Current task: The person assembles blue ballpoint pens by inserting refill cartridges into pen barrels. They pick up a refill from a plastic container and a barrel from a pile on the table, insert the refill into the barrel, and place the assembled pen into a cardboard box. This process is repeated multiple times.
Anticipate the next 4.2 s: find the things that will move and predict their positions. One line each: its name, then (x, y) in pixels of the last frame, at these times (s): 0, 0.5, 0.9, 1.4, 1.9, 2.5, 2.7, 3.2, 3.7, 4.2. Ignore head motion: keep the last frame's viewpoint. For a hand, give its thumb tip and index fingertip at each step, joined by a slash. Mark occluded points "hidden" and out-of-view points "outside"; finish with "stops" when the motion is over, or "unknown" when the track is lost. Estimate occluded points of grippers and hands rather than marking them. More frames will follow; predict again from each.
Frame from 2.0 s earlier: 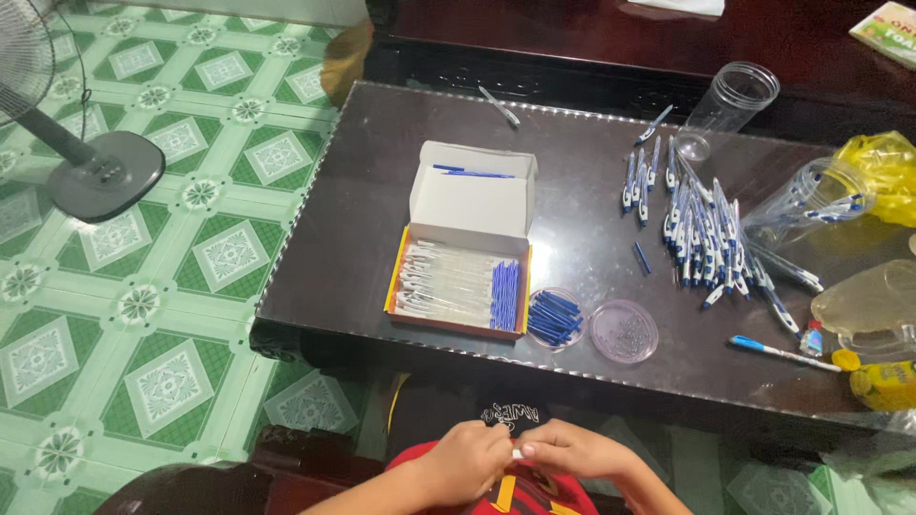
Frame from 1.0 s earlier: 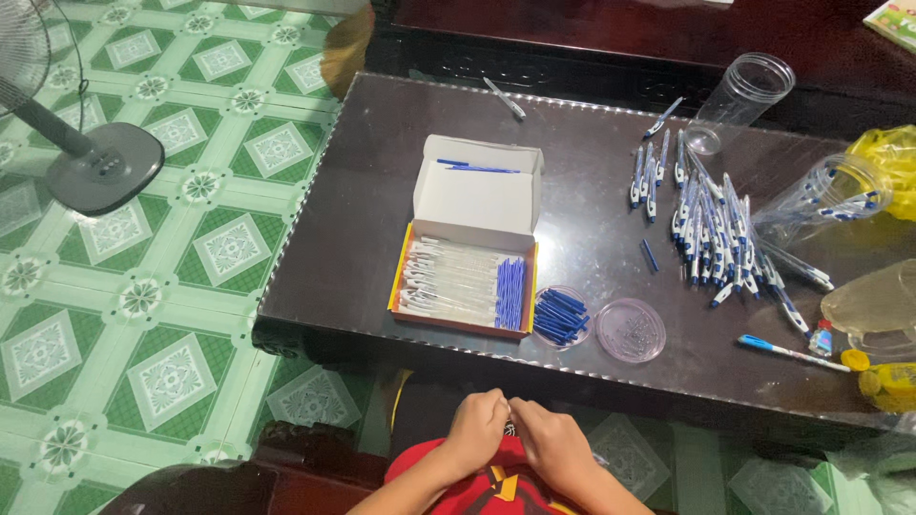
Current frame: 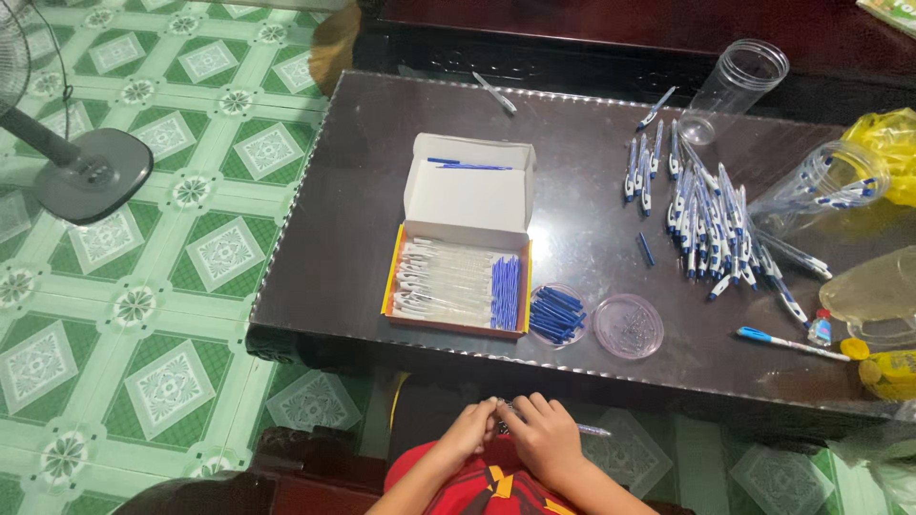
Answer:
clear pen barrel with white clip: (551, 422) (542, 434) (505, 417) (526, 447) (503, 421) (551, 420) (550, 423) (516, 422) (492, 391) (510, 358)
left hand: (496, 396)/(490, 422) (494, 391)/(490, 422) (495, 393)/(493, 420) (508, 432)/(493, 429) (498, 406)/(488, 426) (493, 391)/(487, 419) (497, 394)/(489, 419) (502, 396)/(503, 424) (479, 361)/(483, 369) (503, 335)/(519, 341)
right hand: (510, 411)/(501, 406) (508, 420)/(514, 427) (497, 412)/(509, 429) (513, 431)/(507, 453) (498, 418)/(509, 431) (500, 407)/(508, 412) (499, 412)/(513, 419) (501, 408)/(506, 430) (495, 397)/(491, 402) (518, 362)/(517, 377)

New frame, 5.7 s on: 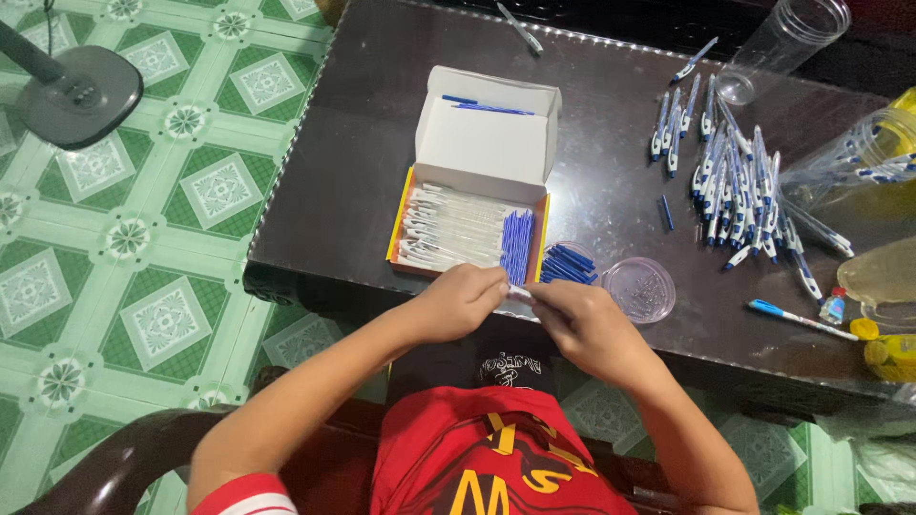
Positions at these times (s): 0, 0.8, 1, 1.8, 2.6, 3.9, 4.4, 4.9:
clear pen barrel with white clip: (521, 293) (548, 294) (547, 295) (570, 289) (605, 308) (646, 315) (647, 291) (656, 296)
dark blue pen plunger: hidden (526, 287) (529, 287) (544, 253) hidden hidden hidden hidden
thin blue refill: hidden hidden hidden hidden hidden (499, 223) (521, 225) hidden
left hand: (507, 287)/(503, 300) (484, 270)/(479, 267) (525, 279)/(521, 283) (541, 243)/(525, 270) (574, 267)/(574, 245) (494, 209)/(489, 216) (525, 213)/(518, 212) (477, 202)/(476, 211)
right hand: (537, 311)/(519, 296) (558, 309)/(547, 292) (556, 310)/(543, 290) (571, 303)/(561, 281) (604, 325)/(603, 293) (647, 329)/(636, 295) (662, 309)/(648, 280) (670, 309)/(679, 302)

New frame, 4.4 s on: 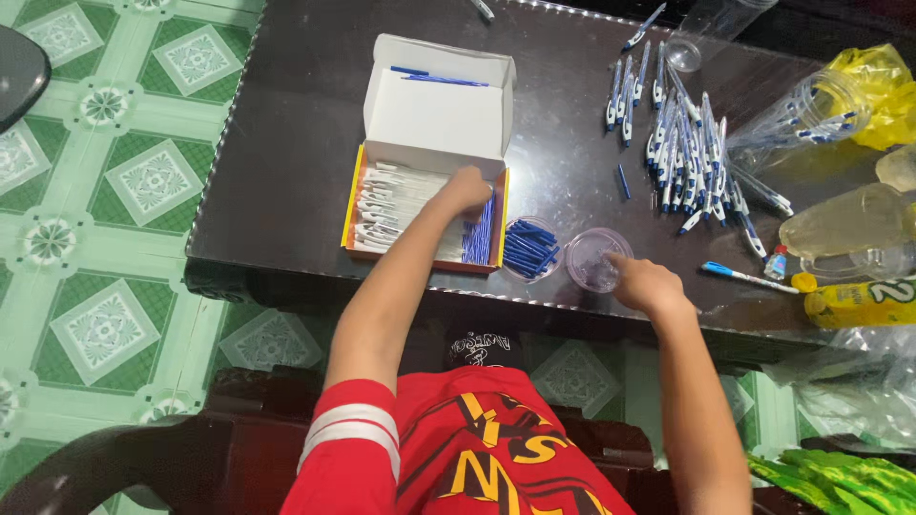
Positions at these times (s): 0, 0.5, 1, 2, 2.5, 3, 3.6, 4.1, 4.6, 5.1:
clear pen barrel with white clip: (610, 267) (618, 272) (438, 193) hidden hidden hidden hidden hidden hidden hidden
blue and white ballpoint pen: hidden hidden hidden hidden (670, 191) (617, 272) (527, 353) (508, 378) (491, 379) (467, 400)
left hand: (486, 196)/(479, 195) (436, 188)/(436, 197) (387, 177)/(392, 173) (396, 228)/(391, 216) (385, 285)/(387, 276) (544, 339)/(563, 331) (535, 354)/(533, 353) (510, 374)/(536, 369) (503, 359)/(494, 400) (476, 391)/(502, 395)
right hand: (624, 284)/(610, 257) (632, 284)/(639, 276) (458, 216)/(441, 192) (656, 221)/(663, 212) (665, 210)/(673, 217) (646, 299)/(635, 318) (563, 337)/(569, 362) (559, 359)/(568, 366) (538, 360)/(545, 360) (518, 386)/(527, 385)

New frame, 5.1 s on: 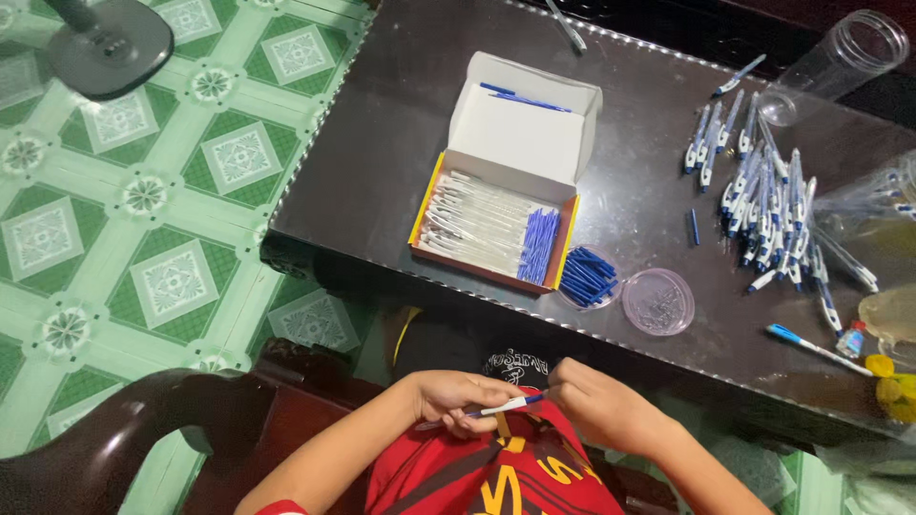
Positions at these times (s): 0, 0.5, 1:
blue and white ballpoint pen: (498, 408) (529, 385) (528, 405)
left hand: (507, 401)/(532, 411) (535, 387)/(557, 384) (536, 402)/(551, 414)
right hand: (553, 404)/(562, 405) (553, 372)/(572, 388) (556, 414)/(588, 408)

